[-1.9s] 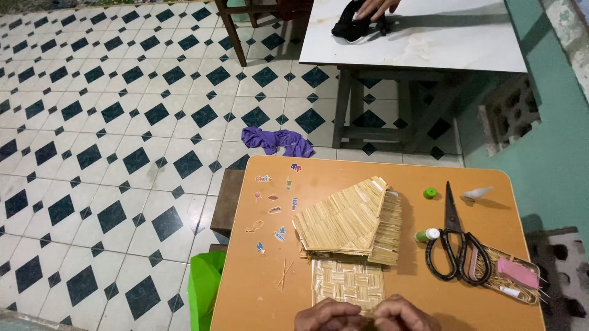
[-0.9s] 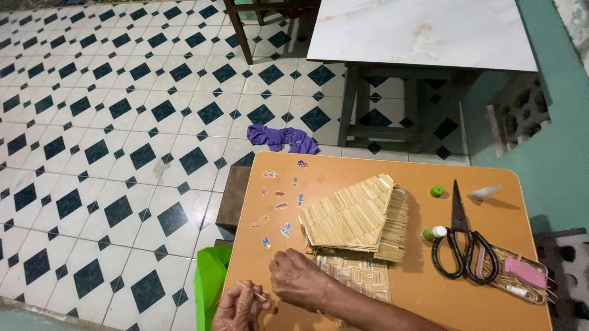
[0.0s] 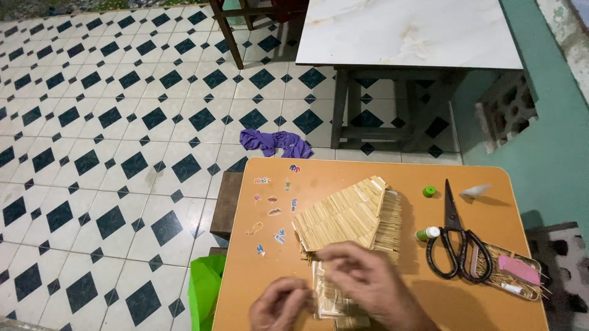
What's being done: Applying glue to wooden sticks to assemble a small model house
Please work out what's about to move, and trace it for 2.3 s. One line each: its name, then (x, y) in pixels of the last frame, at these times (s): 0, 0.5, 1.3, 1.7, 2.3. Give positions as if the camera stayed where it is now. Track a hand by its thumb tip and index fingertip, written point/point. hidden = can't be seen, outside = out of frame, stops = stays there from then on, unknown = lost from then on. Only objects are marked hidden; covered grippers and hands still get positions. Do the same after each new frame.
few thin wooden sticks: (335, 298) (402, 296) (412, 295) (425, 301) hidden
left hand: (305, 291)/(306, 288) (402, 303)/(400, 293) (414, 308)/(405, 307) (420, 302)/(422, 304) (427, 317)/(423, 317)
right hand: (330, 276)/(318, 261) (405, 304)/(404, 273) (410, 303)/(408, 300) (425, 304)/(424, 296) (440, 305)/(438, 297)

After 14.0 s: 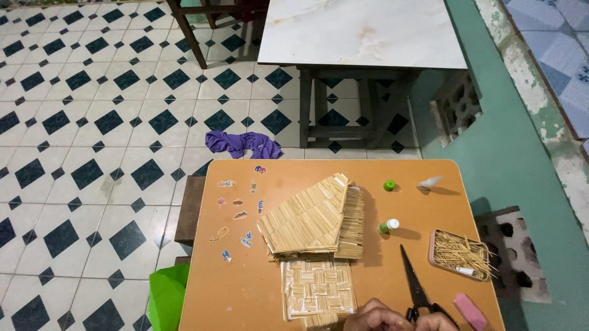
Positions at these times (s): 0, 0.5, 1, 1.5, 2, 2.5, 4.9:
few thin wooden sticks: hidden hidden (279, 277) (268, 298) hidden hidden hidden
left hand: (407, 323)/(407, 325) (377, 319)/(400, 317) (271, 289)/(271, 286) (269, 303)/(270, 306) (276, 298)/(278, 298) (276, 296)/(278, 298) (347, 314)/(350, 321)

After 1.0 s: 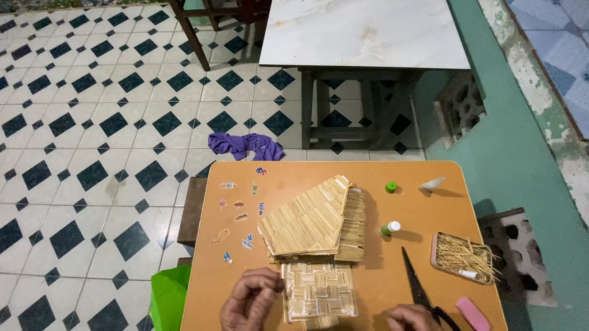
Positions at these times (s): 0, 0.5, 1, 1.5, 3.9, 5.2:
green and white glue stick: (390, 228) (390, 228) (390, 228) (390, 228) (390, 228) (387, 295)
few thin wooden sticks: (280, 279) (269, 299) hidden hidden hidden (290, 286)
left hand: (271, 291)/(272, 288) (270, 305)/(272, 307) (277, 299)/(280, 299) (278, 298)/(280, 299) (349, 316)/(352, 323) (289, 297)/(290, 290)
right hand: (395, 320)/(397, 330) (354, 316)/(357, 290) (379, 295)/(355, 293) (365, 302)/(358, 288) (392, 284)/(391, 273) (376, 312)/(370, 291)

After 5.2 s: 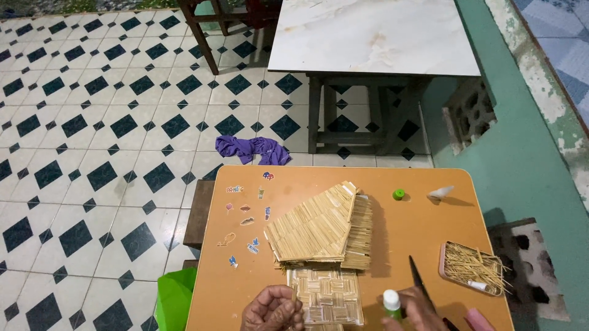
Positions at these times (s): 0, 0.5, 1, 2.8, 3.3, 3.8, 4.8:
green and white glue stick: (393, 305) (350, 311) (349, 311) (359, 311) (355, 311) (349, 315) (339, 314)
few thin wooden sticks: (294, 293) (329, 314) (331, 316) hidden (328, 301) (329, 305) (327, 298)
left hand: (293, 304)/(295, 297) (324, 322)/(329, 314) (330, 324)/(335, 316) unknown
right hand: (381, 321)/(375, 300) (336, 313)/(343, 294) (342, 314)/(344, 295) (369, 321)/(363, 302) (361, 321)/(361, 303) outside/(361, 317) outside/(350, 317)

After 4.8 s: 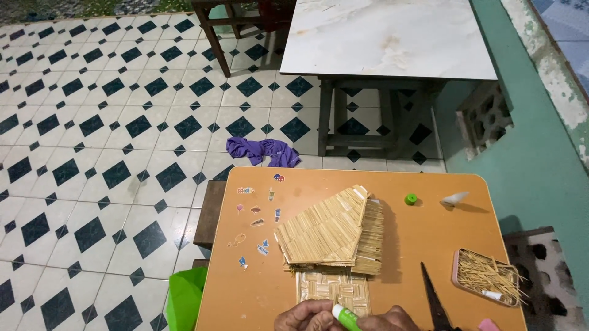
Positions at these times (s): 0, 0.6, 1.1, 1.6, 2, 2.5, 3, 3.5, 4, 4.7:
green and white glue stick: (347, 318) (349, 316) (357, 315) (348, 318) (357, 315) (366, 300) (365, 283) (360, 264) (359, 261) (368, 257)
few thin wooden sticks: (336, 302) (335, 308) (337, 311) (336, 306) (337, 308) (346, 275) (342, 264) (339, 254) (340, 246) (340, 253)
left hand: (332, 317)/(335, 307) (332, 317)/(336, 306) (335, 319)/(340, 309) (333, 318)/(338, 308) (334, 317)/(338, 307) (340, 286)/(346, 279) (338, 273)/(341, 267) (339, 259)/(343, 254) stops
right hand: outside/(358, 321) outside/(356, 321) outside/(361, 319) outside/(353, 330) outside/(359, 320) (361, 315)/(367, 297) (366, 304)/(367, 282) (362, 279)/(365, 262) (363, 282)/(363, 258) (370, 265)/(381, 251)

